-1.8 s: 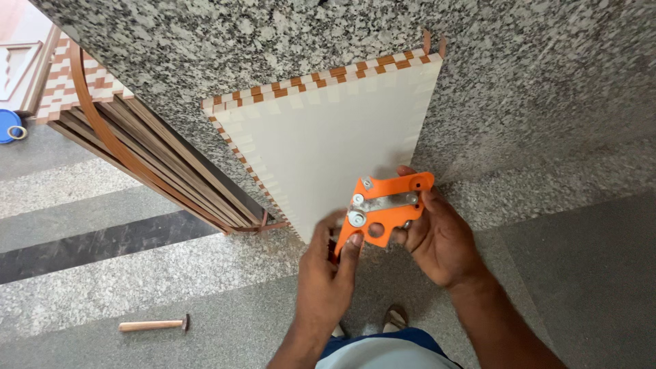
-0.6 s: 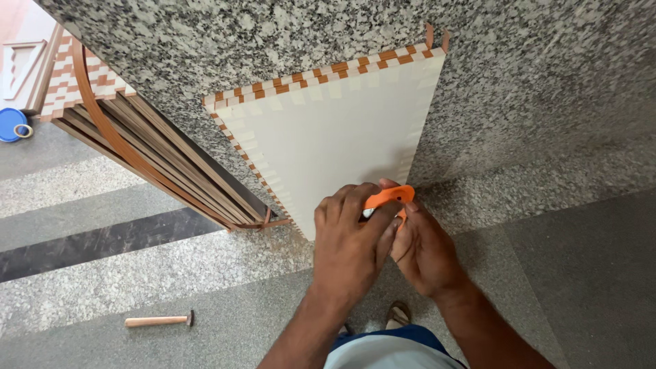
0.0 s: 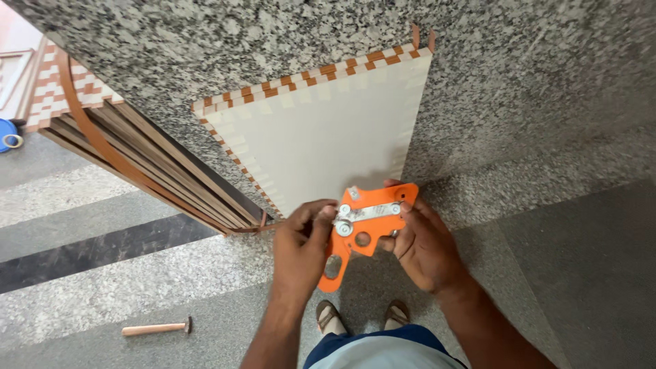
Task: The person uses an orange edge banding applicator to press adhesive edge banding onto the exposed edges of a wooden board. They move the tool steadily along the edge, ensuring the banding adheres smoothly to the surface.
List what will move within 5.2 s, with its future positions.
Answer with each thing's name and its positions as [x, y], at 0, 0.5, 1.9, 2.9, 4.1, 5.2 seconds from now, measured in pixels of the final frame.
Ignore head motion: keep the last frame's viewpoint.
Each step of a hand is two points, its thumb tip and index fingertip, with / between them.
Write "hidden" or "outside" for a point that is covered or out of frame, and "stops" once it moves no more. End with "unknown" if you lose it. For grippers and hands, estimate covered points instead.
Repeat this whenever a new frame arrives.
orange edge banding tool: [367, 220] [382, 212] [387, 211] [385, 209] [380, 212] [419, 191]
left hand: [330, 207]/[338, 207] [350, 205]/[349, 212] [380, 231]/[355, 207] [373, 196]/[353, 199] [360, 210]/[353, 202] [416, 197]/[401, 187]
right hand: [407, 207]/[386, 187] [423, 198]/[404, 176] [397, 205]/[399, 178] [413, 193]/[399, 174] [422, 183]/[389, 179] [437, 178]/[407, 167]

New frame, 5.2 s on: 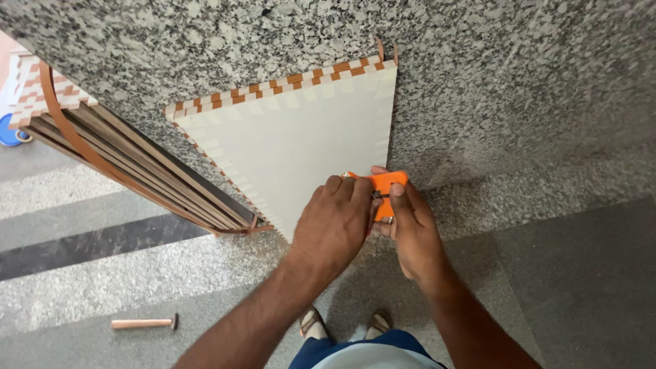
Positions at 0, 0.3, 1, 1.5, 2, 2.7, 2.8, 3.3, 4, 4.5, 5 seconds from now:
orange edge banding tool: [381, 197] [387, 194] [394, 203] [388, 217] [404, 205] [444, 149] [454, 137] [450, 105] [440, 119] [455, 113] [453, 110]
white board with taped edges: [297, 144] [297, 144] [297, 144] [297, 144] [297, 144] [297, 144] [305, 149] [305, 159] [301, 171] [298, 174] [296, 179]
left hand: [376, 203]/[362, 192] [380, 201]/[363, 208] [382, 217]/[371, 209] [383, 217]/[370, 206] [401, 208]/[385, 207] [418, 117]/[418, 114] [415, 105]/[413, 84] [411, 117]/[404, 88] [425, 123]/[408, 108] [433, 128]/[414, 115] [431, 129]/[411, 116]
right hand: [398, 185]/[374, 172] [405, 187]/[381, 172] [407, 186]/[381, 178] [405, 188]/[381, 184] [419, 186]/[394, 180] [447, 138]/[441, 138] [460, 124]/[448, 126] [451, 94]/[445, 93] [439, 104]/[429, 115] [458, 99]/[448, 108] [450, 97]/[446, 106]

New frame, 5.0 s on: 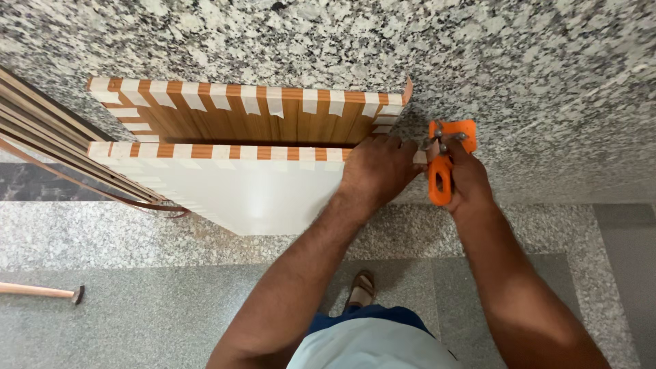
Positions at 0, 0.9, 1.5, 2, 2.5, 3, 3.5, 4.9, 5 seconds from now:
orange edge banding tool: [446, 152] [446, 152] [445, 153] [442, 155] [445, 161] [447, 160] [447, 158] [441, 192] [435, 196]
white board with taped edges: [261, 184] [262, 186] [263, 186] [258, 190] [253, 185] [247, 188] [246, 186] [262, 187] [258, 185]
left hand: [422, 174]/[405, 152] [423, 173]/[410, 152] [418, 170]/[409, 154] [416, 171]/[402, 156] [415, 178]/[403, 163] [413, 176]/[400, 159] [414, 177]/[398, 160] [419, 187]/[421, 141] [412, 187]/[428, 144]
right hand: [448, 138]/[440, 144] [448, 139]/[443, 137] [445, 142]/[446, 139] [443, 145]/[441, 145] [447, 148]/[445, 144] [449, 149]/[440, 149] [447, 147]/[443, 147] [453, 187]/[439, 184] [445, 191]/[433, 188]

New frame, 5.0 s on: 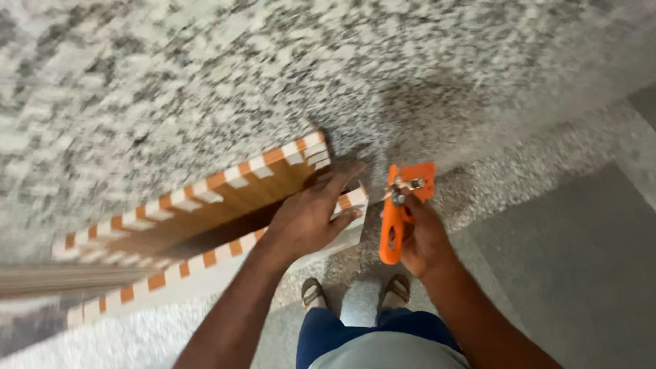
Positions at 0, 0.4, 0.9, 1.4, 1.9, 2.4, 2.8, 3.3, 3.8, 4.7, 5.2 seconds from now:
orange edge banding tool: [402, 199] [390, 189] [386, 168] [385, 169] [383, 170] [379, 170] [380, 170] [382, 171] [381, 173] [382, 179] [386, 183]
white board with taped edges: [226, 266] [276, 257] [267, 260] [272, 253] [114, 295] [111, 296] [108, 292] [108, 289] [106, 290] [109, 296] [112, 293]
left hand: [358, 216]/[360, 165] [348, 202]/[355, 156] [344, 198]/[350, 147] [338, 206]/[348, 165] [342, 208]/[351, 164] [342, 210]/[349, 164] [342, 207]/[355, 165] [342, 207]/[356, 165] [342, 208]/[359, 166] [344, 212]/[350, 154] [346, 213]/[353, 155]
right hand: [410, 191]/[398, 191] [397, 182]/[382, 180] [386, 156]/[375, 156] [383, 160]/[376, 161] [381, 161]/[374, 163] [374, 163]/[372, 158] [374, 164]/[376, 158] [376, 168]/[378, 160] [373, 168]/[375, 158] [370, 172]/[378, 164] [374, 176]/[377, 169]

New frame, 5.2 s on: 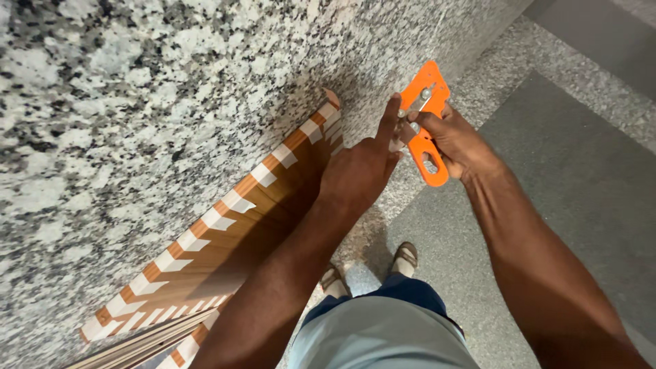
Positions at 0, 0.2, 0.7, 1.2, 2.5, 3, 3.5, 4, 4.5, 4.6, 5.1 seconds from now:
orange edge banding tool: [423, 116] [426, 117] [431, 121] [432, 124] [528, 189] [442, 143] [441, 138] [433, 125] [427, 121] stops
white board with taped edges: [200, 333] [200, 331] [203, 332] [203, 331] [383, 147] [390, 146] [402, 159] [305, 261] [309, 265] [305, 271] [308, 271]
left hand: [398, 159]/[387, 97] [402, 160]/[391, 96] [405, 160]/[393, 98] [405, 162]/[393, 100] [382, 165]/[370, 115] [393, 161]/[381, 122] [406, 168]/[389, 126] [414, 174]/[395, 163] [417, 169]/[394, 160] stops
right hand: [410, 113]/[408, 107] [414, 114]/[412, 107] [419, 117]/[412, 114] [421, 120]/[416, 113] [522, 185]/[518, 178] [450, 127]/[435, 132] [439, 126]/[431, 119] [424, 116]/[416, 111] [419, 117]/[415, 110] [417, 116]/[412, 109] [414, 119]/[407, 109]

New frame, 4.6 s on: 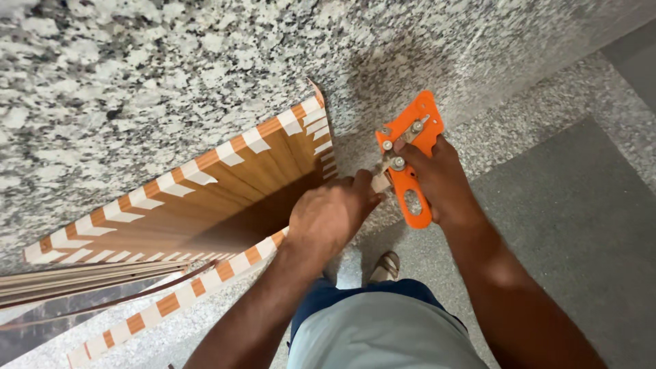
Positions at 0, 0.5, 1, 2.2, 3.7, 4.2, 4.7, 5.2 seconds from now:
orange edge banding tool: [407, 152] [404, 151] [406, 149] [402, 149] [407, 153] [446, 175] [462, 139] [405, 150]
white board with taped edges: [236, 265] [239, 267] [241, 265] [241, 264] [238, 265] [223, 258] [230, 258] [246, 267]
left hand: [382, 201]/[360, 185] [382, 200]/[361, 181] [385, 197]/[361, 180] [385, 196]/[360, 182] [386, 199]/[364, 181] [366, 181]/[344, 161] [363, 192]/[387, 162] [378, 194]/[358, 173]
right hand: [397, 144]/[396, 134] [392, 146]/[392, 133] [394, 148]/[392, 131] [391, 148]/[388, 135] [396, 151]/[396, 134] [437, 175]/[437, 164] [457, 133]/[449, 121] [398, 144]/[398, 130]

